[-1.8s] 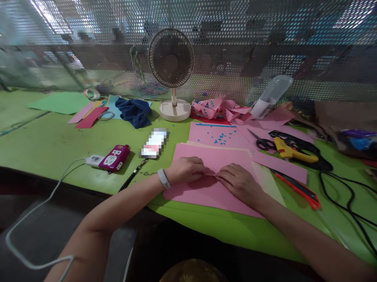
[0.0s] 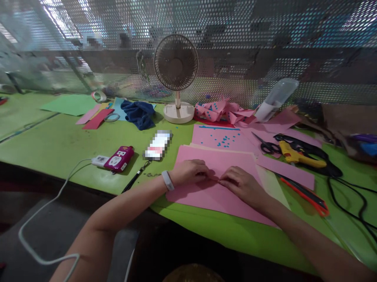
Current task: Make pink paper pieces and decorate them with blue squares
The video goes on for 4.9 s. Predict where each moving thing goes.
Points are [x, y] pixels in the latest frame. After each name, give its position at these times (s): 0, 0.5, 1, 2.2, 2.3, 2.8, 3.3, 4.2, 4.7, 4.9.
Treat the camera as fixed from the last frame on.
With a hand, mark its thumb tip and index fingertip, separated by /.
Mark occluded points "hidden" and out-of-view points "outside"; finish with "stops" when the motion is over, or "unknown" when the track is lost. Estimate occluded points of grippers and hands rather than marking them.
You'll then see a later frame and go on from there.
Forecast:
left hand: [207, 178]/[210, 178] [208, 179]/[210, 178] [208, 179]/[206, 178] [209, 179]/[205, 178] [210, 180]/[205, 178] [210, 180]/[206, 179] [209, 179]/[205, 178] [204, 174]/[198, 173] stops

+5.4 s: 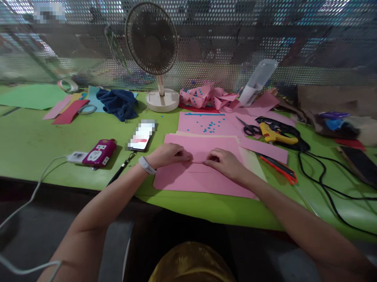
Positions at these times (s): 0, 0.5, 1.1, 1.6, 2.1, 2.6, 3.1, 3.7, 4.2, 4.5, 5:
folded pink paper piece: [199, 163] [199, 162] [201, 163] [204, 164] [207, 165] [209, 164] [209, 165] [203, 163] [206, 165] [206, 165] [203, 163]
left hand: [191, 158]/[179, 159] [186, 145]/[181, 146] [204, 191]/[207, 157] [204, 191]/[207, 158] [204, 192]/[209, 160] [203, 191]/[210, 160] [204, 192]/[209, 160] [204, 193]/[206, 160] [203, 191]/[206, 160] [200, 192]/[205, 159] [183, 190]/[189, 158]
right hand: [203, 162]/[207, 163] [205, 161]/[208, 163] [204, 162]/[207, 163] [206, 162]/[208, 164] [215, 165]/[217, 163] [221, 164]/[223, 165] [214, 172]/[213, 154] [204, 185]/[206, 158] [205, 185]/[205, 159] [212, 186]/[213, 158] [218, 186]/[218, 159]

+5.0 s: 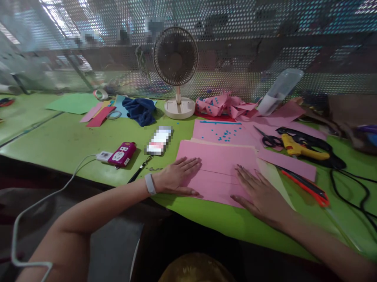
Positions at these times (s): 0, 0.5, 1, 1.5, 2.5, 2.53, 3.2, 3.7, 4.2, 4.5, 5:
left hand: [196, 197]/[203, 165] [202, 173]/[204, 162] [211, 170]/[202, 169] [215, 172]/[200, 168] [200, 171]/[187, 172] [198, 171]/[184, 172] [199, 170]/[203, 167] [198, 168]/[200, 167] [196, 169]/[198, 168] [197, 173]/[200, 171] [203, 165]/[202, 166]
right hand: [232, 197]/[233, 168] [229, 167]/[233, 170] [211, 174]/[224, 175] [247, 181]/[262, 181] [219, 175]/[231, 177] [219, 175]/[231, 177] [227, 173]/[222, 174] [230, 172]/[222, 173] [228, 174]/[223, 173] [229, 178]/[222, 177] [224, 170]/[224, 172]

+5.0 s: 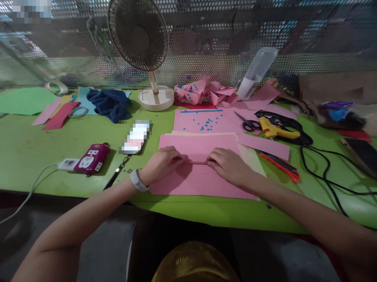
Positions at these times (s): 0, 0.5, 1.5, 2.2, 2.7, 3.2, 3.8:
left hand: [186, 160]/[185, 160] [185, 155]/[187, 149] [213, 191]/[204, 157] [210, 188]/[205, 158] [211, 189]/[203, 158] [205, 194]/[193, 159] [205, 194]/[193, 158]
right hand: [207, 162]/[207, 164] [208, 161]/[207, 162] [210, 160]/[212, 162] [202, 180]/[202, 158] [203, 182]/[203, 159] [214, 184]/[215, 159] [192, 167]/[202, 171]

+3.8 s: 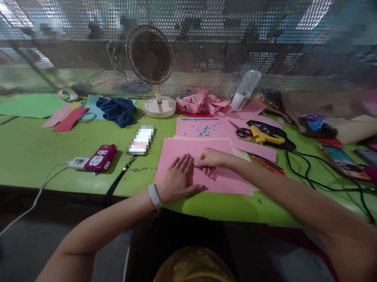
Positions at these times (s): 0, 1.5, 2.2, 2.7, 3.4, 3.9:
folded pink paper piece: [198, 165] [204, 163] [195, 163] [203, 154] [196, 163] [197, 161]
left hand: [205, 190]/[194, 159] [204, 163]/[191, 167] [171, 163]/[159, 165] [190, 137]/[180, 153] [202, 153]/[201, 156] [204, 149]/[198, 155]
right hand: [193, 167]/[202, 170] [199, 166]/[212, 168] [200, 165]/[212, 168] [206, 157]/[212, 158] [210, 163]/[199, 161] [208, 167]/[196, 167]

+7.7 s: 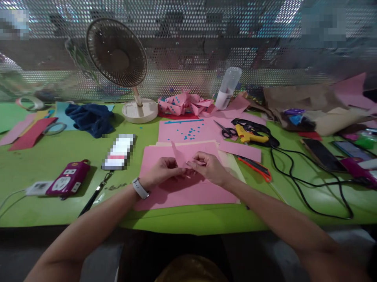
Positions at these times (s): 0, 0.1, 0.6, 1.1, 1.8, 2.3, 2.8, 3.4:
right hand: [186, 165]/[192, 166] [186, 165]/[192, 166] [186, 166]/[191, 166] [186, 167]/[191, 169] [185, 169]/[195, 169] [192, 168]/[200, 170] [190, 165]/[192, 165] [188, 173]/[190, 171]

